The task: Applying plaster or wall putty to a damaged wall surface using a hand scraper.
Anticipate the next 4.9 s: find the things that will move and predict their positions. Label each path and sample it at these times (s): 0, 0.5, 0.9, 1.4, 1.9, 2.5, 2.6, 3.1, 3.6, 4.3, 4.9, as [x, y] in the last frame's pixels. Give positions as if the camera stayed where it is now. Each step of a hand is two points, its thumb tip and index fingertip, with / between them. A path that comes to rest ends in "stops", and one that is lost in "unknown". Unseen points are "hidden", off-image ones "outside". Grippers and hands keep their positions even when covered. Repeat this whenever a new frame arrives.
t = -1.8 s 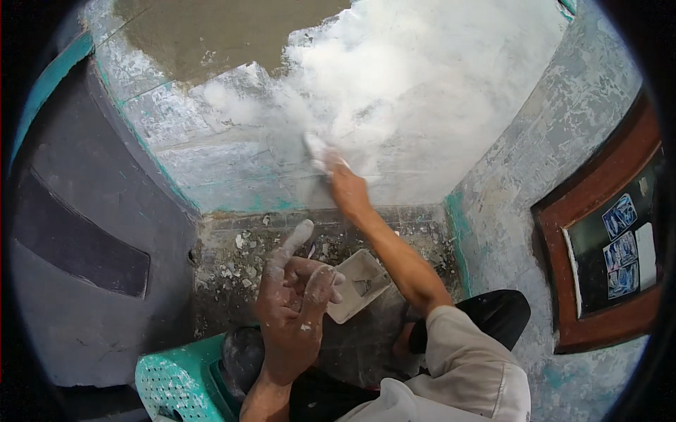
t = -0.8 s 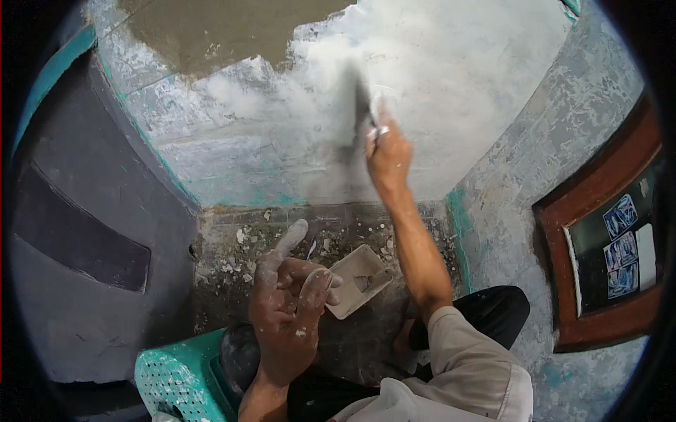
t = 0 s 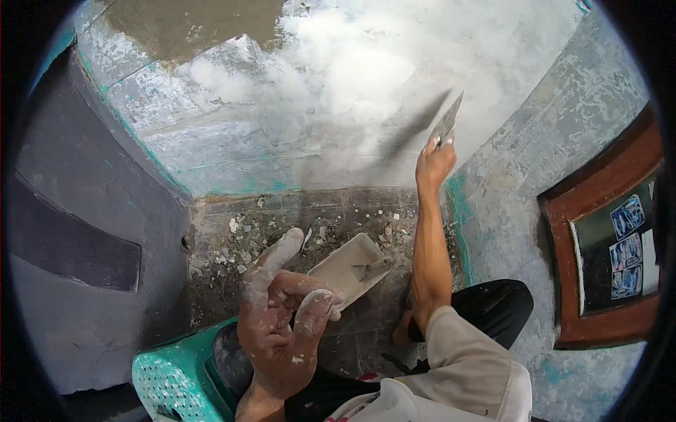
wide flat putty scraper: [447, 120] [260, 114] [382, 40] [409, 136] [322, 59] [398, 92] [356, 96] [435, 135] [271, 99] [278, 91] [327, 120]
left hand: [321, 289]/[277, 238] [311, 287]/[282, 237] [313, 297]/[282, 242] [321, 291]/[293, 239] [321, 284]/[295, 234] [271, 303]/[233, 256] [280, 297]/[242, 250] [291, 289]/[248, 245] [287, 287]/[251, 242] [286, 293]/[251, 247] [255, 322]/[201, 251]
right hand: [434, 135]/[443, 127] [273, 140]/[276, 123] [387, 68]/[387, 38] [406, 157]/[409, 153] [309, 79]/[313, 66] [382, 117]/[395, 101] [339, 124]/[344, 108] [424, 144]/[425, 148] [278, 132]/[279, 130] [282, 127]/[282, 109] [326, 143]/[320, 119]

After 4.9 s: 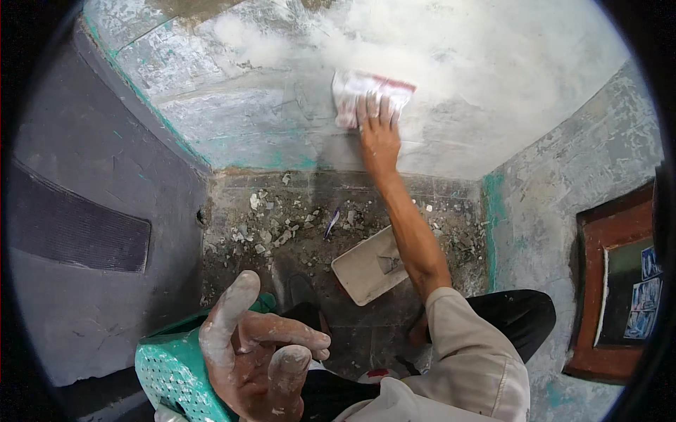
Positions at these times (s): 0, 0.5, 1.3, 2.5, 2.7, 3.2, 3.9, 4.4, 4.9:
wide flat putty scraper: [371, 98] [471, 129] [473, 73] [290, 55] [377, 100] [437, 92] [482, 162] [349, 101] [493, 149]
left hand: [288, 360]/[217, 260] [302, 332]/[243, 262] [303, 339]/[248, 260] [309, 301]/[262, 238] [305, 301]/[259, 240] [322, 298]/[273, 238] [309, 300]/[244, 235] [339, 283]/[279, 224] [335, 285]/[273, 224]
right hand: [368, 123]/[363, 96] [459, 144]/[458, 144] [450, 102]/[452, 94] [314, 80]/[316, 84] [364, 128]/[367, 135] [411, 109]/[424, 100] [469, 171]/[468, 172] [336, 131]/[334, 133] [489, 155]/[485, 158]

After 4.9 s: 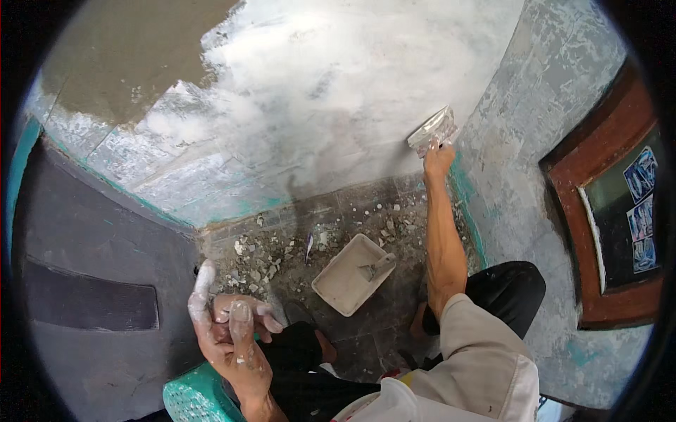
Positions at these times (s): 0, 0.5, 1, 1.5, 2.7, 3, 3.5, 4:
wide flat putty scraper: [433, 131] [363, 15] [283, 132] outside [427, 26] [227, 40] [415, 69] [200, 125]
left hand: [237, 301]/[204, 268] [242, 303]/[212, 265] [233, 313]/[206, 271] [238, 308]/[212, 261] [243, 308]/[217, 262] [242, 305]/[217, 261] [238, 313]/[211, 268] [245, 307]/[221, 262]
right hand: [430, 138]/[429, 142] [359, 61]/[367, 37] [307, 143]/[293, 119] [301, 30]/[311, 21] [401, 49]/[405, 51] [230, 80]/[234, 68] [405, 85]/[404, 93] [225, 148]/[224, 136]

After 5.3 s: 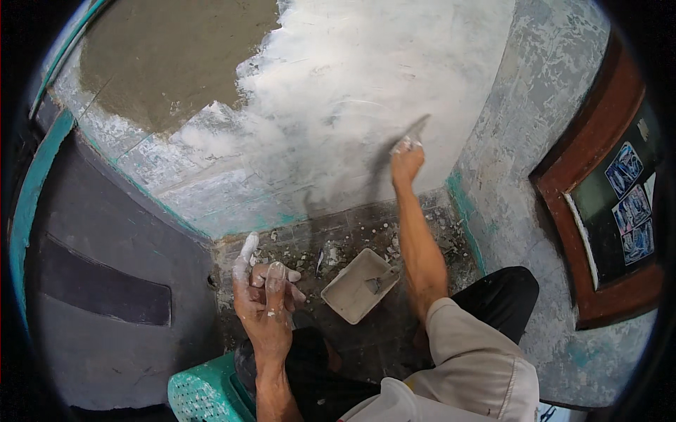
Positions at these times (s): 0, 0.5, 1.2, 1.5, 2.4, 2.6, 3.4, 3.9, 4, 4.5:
wide flat putty scraper: [413, 133] [283, 187] [318, 137] [457, 114] [417, 64] [335, 76] [436, 13] outside [247, 7] outside
left hand: [279, 269]/[251, 240] [276, 269]/[253, 244] [289, 267]/[264, 240] [288, 268]/[264, 238] [286, 263]/[261, 236] [292, 261]/[268, 234] [300, 262]/[279, 235] [294, 266]/[272, 236] [291, 265]/[269, 236] [283, 267]/[261, 238]
right hand: [403, 141]/[406, 141] [294, 201]/[294, 195] [331, 158]/[330, 140] [445, 125]/[444, 131] [405, 92]/[409, 90] [356, 97]/[356, 85] [427, 40]/[431, 36] outside [278, 26]/[277, 18] outside

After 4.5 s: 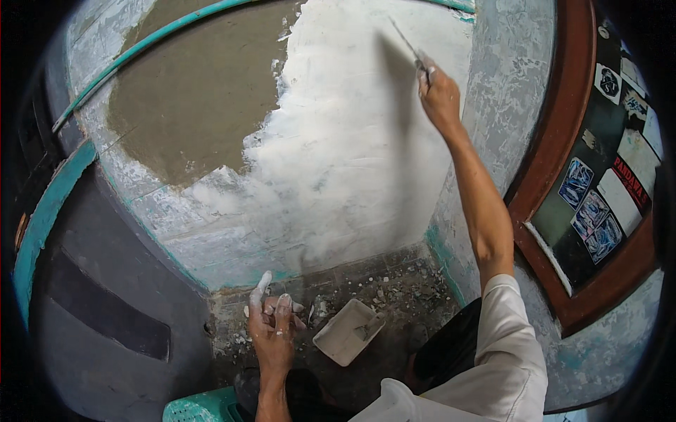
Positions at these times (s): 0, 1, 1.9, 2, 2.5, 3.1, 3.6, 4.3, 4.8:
wide flat putty scraper: [410, 49] [434, 69] [352, 75] [312, 126] [449, 136] [387, 72] [311, 151] [349, 142] [256, 240]
left hand: [284, 299]/[265, 279] [302, 294]/[282, 277] [303, 296]/[284, 277] [303, 292]/[284, 274] [298, 298]/[276, 281] [316, 297]/[299, 273] [330, 328]/[316, 296] [322, 340]/[310, 303] [317, 335]/[304, 302]
right hand: [417, 73]/[414, 54] [439, 100]/[434, 89] [358, 104]/[360, 97] [333, 144]/[329, 135] [443, 156]/[447, 165] [400, 87]/[402, 86] [326, 177]/[311, 154] [343, 171]/[346, 150] [274, 252]/[258, 237]

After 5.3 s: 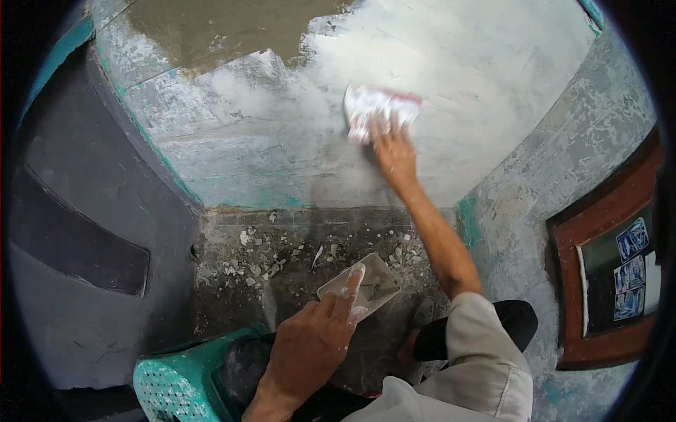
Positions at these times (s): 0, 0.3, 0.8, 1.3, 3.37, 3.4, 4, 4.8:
wide flat putty scraper: [380, 112] [421, 105] [352, 165] [363, 98] [508, 125] [511, 119] [437, 193] [415, 212]
left hand: [357, 318]/[355, 270] [355, 317]/[352, 269] [348, 318]/[346, 272] [349, 316]/[347, 268] [351, 302]/[347, 264] [349, 302]/[346, 263] [349, 303]/[345, 263] [346, 308]/[340, 269]
right hand: [380, 144]/[372, 118] [424, 142]/[424, 113] [370, 181]/[353, 158] [375, 131]/[353, 107] [489, 149]/[501, 136] [494, 140]/[506, 127] [425, 208]/[427, 201] [404, 223]/[406, 219]

